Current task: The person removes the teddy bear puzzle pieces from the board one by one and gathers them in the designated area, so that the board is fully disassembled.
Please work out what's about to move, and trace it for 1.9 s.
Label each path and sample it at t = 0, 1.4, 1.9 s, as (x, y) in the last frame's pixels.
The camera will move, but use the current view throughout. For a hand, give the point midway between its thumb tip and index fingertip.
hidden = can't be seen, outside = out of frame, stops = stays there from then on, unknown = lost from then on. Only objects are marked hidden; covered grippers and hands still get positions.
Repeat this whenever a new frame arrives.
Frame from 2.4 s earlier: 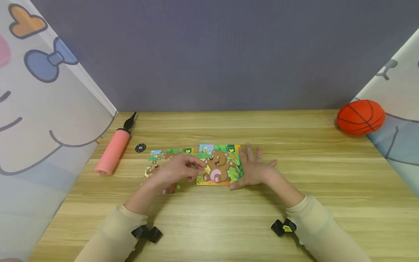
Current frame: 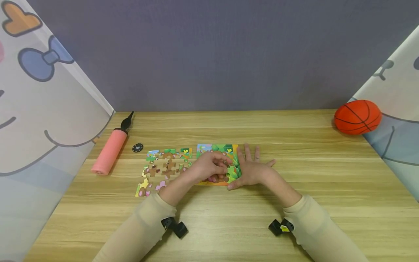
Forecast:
green leaf-patterned puzzle piece: (232, 173) (209, 175) hidden
left hand: (230, 170) (205, 170) unknown

